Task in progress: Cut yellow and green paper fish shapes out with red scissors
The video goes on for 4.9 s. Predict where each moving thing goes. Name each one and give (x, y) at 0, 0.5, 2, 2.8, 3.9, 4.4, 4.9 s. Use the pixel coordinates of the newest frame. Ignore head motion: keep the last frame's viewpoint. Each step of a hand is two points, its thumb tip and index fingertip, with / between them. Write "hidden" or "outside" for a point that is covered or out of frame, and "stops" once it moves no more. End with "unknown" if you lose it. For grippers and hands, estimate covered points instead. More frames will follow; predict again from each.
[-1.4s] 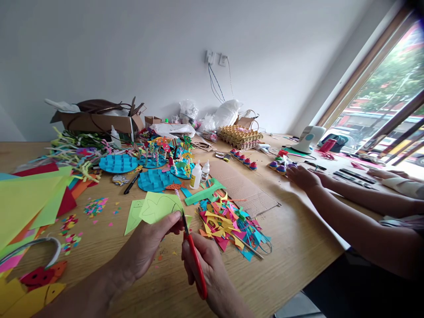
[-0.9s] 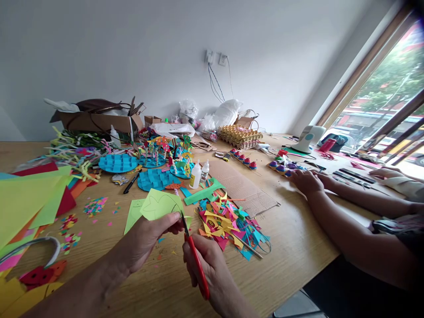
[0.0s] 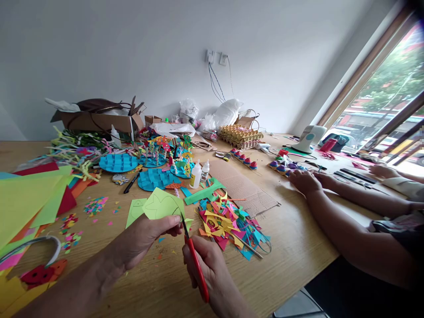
light green paper fish: (163, 207) (164, 206) (168, 211) (169, 212) (171, 214) stops
left hand: (181, 218)/(183, 222) (180, 211)/(181, 212) (183, 219)/(181, 225) (182, 223)/(182, 227) (183, 220)/(183, 226) stops

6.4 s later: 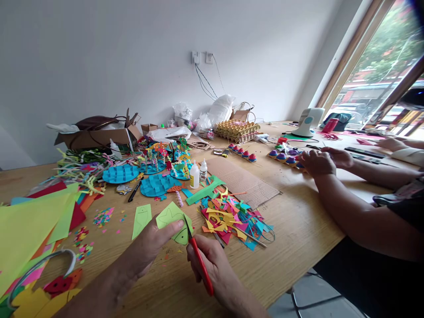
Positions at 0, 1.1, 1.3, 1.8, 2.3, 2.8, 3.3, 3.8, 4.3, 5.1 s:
red-handled scissors: (198, 254) (199, 254) (198, 254) (198, 256) (198, 257) (198, 259) (194, 265) (199, 255) stops
light green paper fish: (174, 220) (175, 223) (174, 223) (171, 227) (171, 230) (170, 232) (163, 237) (172, 224) (172, 227) (175, 221)
left hand: (184, 220)/(186, 221) (186, 223)/(188, 228) (186, 223)/(187, 229) (184, 226)/(189, 227) (185, 231)/(196, 225) (182, 233)/(195, 226) (172, 241)/(174, 241) (183, 221)/(184, 224) (184, 226)/(182, 227) (185, 223)/(184, 230)
right hand: (188, 244)/(194, 264) (187, 245)/(194, 264) (187, 245)/(195, 265) (186, 248)/(197, 268) (187, 251)/(196, 269) (186, 254)/(196, 271) (183, 258)/(199, 274) (188, 249)/(196, 267) (188, 253)/(195, 269) (187, 246)/(197, 266)

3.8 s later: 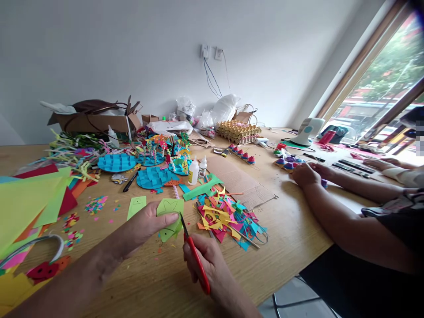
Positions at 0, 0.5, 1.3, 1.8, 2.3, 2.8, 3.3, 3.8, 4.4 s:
left hand: (182, 215)/(182, 218) (182, 221)/(179, 222) (184, 218)/(181, 225) (183, 221)/(183, 222) (179, 227)/(179, 226) (175, 226)/(175, 227) (176, 223)/(174, 225) (172, 225)/(177, 226) (173, 221)/(177, 223)

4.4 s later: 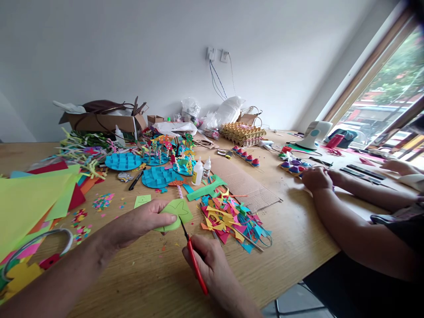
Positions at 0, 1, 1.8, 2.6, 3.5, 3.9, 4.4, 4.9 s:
red-handled scissors: (193, 254) (190, 255) (194, 236) (174, 196) (169, 182) (169, 182) (169, 183) (171, 186)
light green paper fish: (176, 215) (170, 218) (171, 208) (152, 174) (151, 157) (151, 158) (154, 158) (157, 159)
left hand: (179, 220)/(183, 222) (181, 211)/(176, 217) (176, 198)/(176, 199) (154, 168)/(156, 170) (147, 150)/(150, 155) (151, 150)/(151, 157) (154, 152)/(150, 161) (155, 153)/(155, 161)
right hand: (183, 248)/(196, 264) (181, 247)/(194, 262) (180, 220)/(177, 245) (158, 183)/(158, 206) (150, 168)/(151, 193) (149, 169)/(152, 192) (152, 166)/(155, 191) (156, 170)/(156, 194)

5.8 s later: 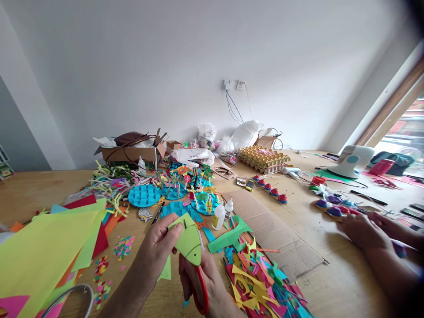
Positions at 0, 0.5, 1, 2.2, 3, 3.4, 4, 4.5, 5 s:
red-handled scissors: (201, 279) (201, 284) (203, 288) (205, 297) (213, 295) (214, 296) (219, 298) (222, 293) (223, 294)
light green paper fish: (187, 238) (186, 241) (188, 247) (188, 260) (189, 284) (191, 283) (185, 271) (198, 276) (201, 276)
left hand: (184, 224)/(182, 237) (184, 226)/(183, 237) (188, 231)/(185, 241) (192, 236)/(184, 249) (198, 257)/(199, 263) (201, 257)/(202, 270) (203, 250)/(193, 260) (209, 249)/(204, 261) (210, 251)/(207, 259)
right hand: (183, 249)/(174, 276) (181, 256)/(173, 282) (182, 257)/(174, 279) (183, 265)/(180, 294) (192, 282)/(207, 310) (197, 283)/(209, 313) (205, 286)/(218, 314) (209, 275)/(213, 309) (209, 276)/(213, 308)

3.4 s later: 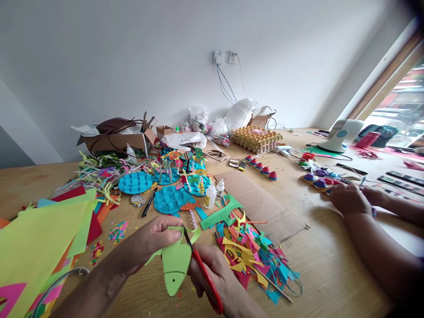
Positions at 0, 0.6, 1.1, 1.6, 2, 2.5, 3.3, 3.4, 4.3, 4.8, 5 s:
red-handled scissors: (201, 266) (206, 267) (208, 263) (209, 263) (210, 264) (210, 267) (212, 252) (211, 251) (205, 258) stops
light green paper fish: (176, 258) (171, 248) (184, 251) (187, 251) (186, 252) (180, 253) (184, 217) (183, 217) (177, 220) stops
left hand: (186, 234)/(187, 245) (188, 228)/(179, 237) (195, 226)/(190, 237) (196, 227)/(193, 235) (197, 229)/(194, 236) (194, 232)/(188, 239) (188, 226)/(192, 221) (194, 229)/(197, 231) (193, 221)/(191, 234) stops
right hand: (184, 257)/(196, 280) (193, 259)/(205, 280) (195, 249)/(200, 276) (195, 250)/(200, 276) (196, 252)/(203, 279) (198, 260)/(210, 279) (201, 235)/(200, 261) (201, 236)/(198, 260) (193, 246)/(202, 267) stops

